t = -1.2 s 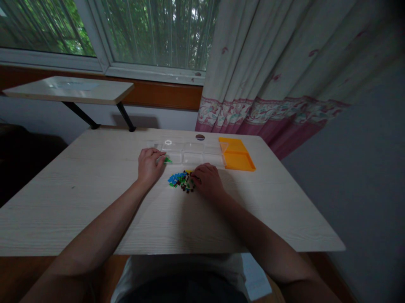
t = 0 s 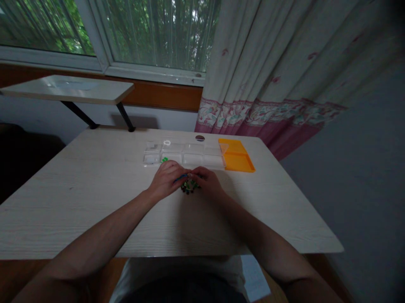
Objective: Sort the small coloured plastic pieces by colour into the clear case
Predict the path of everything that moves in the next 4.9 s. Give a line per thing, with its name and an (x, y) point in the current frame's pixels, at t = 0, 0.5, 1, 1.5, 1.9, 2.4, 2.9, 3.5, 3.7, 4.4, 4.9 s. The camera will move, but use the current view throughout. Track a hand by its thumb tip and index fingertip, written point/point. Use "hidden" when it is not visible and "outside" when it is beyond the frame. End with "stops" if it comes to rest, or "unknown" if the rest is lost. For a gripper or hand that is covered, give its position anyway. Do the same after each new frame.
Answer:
small green plastic piece: (189, 173) (189, 172) (171, 160) (169, 158) (168, 158) (167, 160) hidden hidden hidden hidden hidden
small green plastic piece: hidden hidden hidden hidden hidden hidden (192, 175) (189, 174) (188, 174) (183, 170) (179, 166)
left hand: (187, 179)/(191, 171) (185, 176)/(188, 171) (170, 158)/(168, 160) (167, 157)/(166, 160) (167, 158)/(165, 159) (165, 157)/(163, 159) (162, 156)/(165, 151) (188, 181)/(188, 174) (187, 181)/(188, 176) (177, 167)/(179, 171) (177, 166)/(179, 170)
right hand: (189, 175)/(189, 177) (191, 173)/(188, 176) (189, 183)/(188, 182) (190, 189)/(185, 187) (189, 184)/(188, 183) (189, 182)/(188, 181) (192, 177)/(191, 177) (190, 174)/(190, 178) (189, 174)/(190, 179) (192, 178)/(189, 175) (188, 185)/(183, 180)

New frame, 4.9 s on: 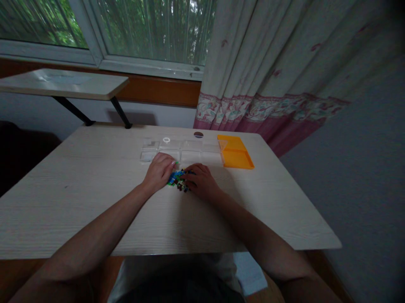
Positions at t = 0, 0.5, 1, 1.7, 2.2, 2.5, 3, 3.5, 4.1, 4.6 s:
small green plastic piece: (177, 163) (176, 162) (173, 161) (163, 156) (163, 157) hidden hidden hidden hidden hidden
small green plastic piece: hidden hidden hidden hidden hidden (192, 169) (186, 171) (185, 173) (169, 160) (166, 156)
left hand: (174, 163)/(176, 168) (174, 163)/(176, 167) (172, 160)/(173, 163) (161, 155)/(161, 155) (159, 155)/(162, 150) (171, 163)/(176, 158) (185, 179)/(187, 174) (185, 178)/(186, 176) (167, 158)/(169, 164) (163, 156)/(164, 157)
right hand: (186, 182)/(180, 178) (187, 179)/(183, 177) (188, 175)/(187, 174) (192, 173)/(190, 172) (195, 171)/(192, 169) (194, 170)/(192, 169) (188, 172)/(189, 174) (187, 173)/(188, 175) (188, 179)/(185, 176) (189, 179)/(185, 178)

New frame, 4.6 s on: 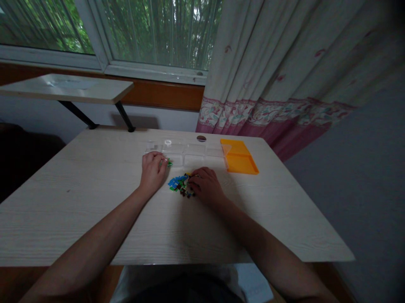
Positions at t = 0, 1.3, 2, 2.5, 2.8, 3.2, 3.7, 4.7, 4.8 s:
small green plastic piece: hidden hidden (189, 177) (177, 166) (173, 163) (172, 162) (172, 162) (170, 161) (168, 160)
left hand: (166, 160)/(167, 161) (186, 182)/(190, 175) (187, 183)/(187, 180) (176, 166)/(177, 167) (170, 162)/(172, 168) (170, 162)/(170, 163) (171, 162)/(170, 163) (168, 161)/(166, 161) (166, 160)/(165, 160)

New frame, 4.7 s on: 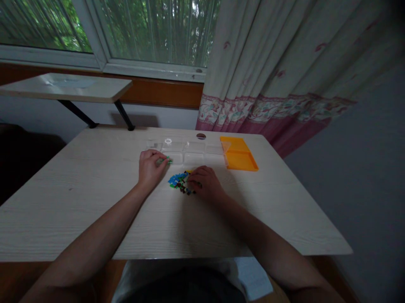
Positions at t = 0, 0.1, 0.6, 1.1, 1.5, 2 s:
small green plastic piece: hidden hidden (189, 176) (189, 173) (185, 172) (174, 161)
left hand: (168, 159)/(166, 159) (166, 158)/(165, 158) (170, 161)/(172, 157) (186, 177)/(190, 171) (183, 173)/(184, 172) (172, 161)/(174, 167)

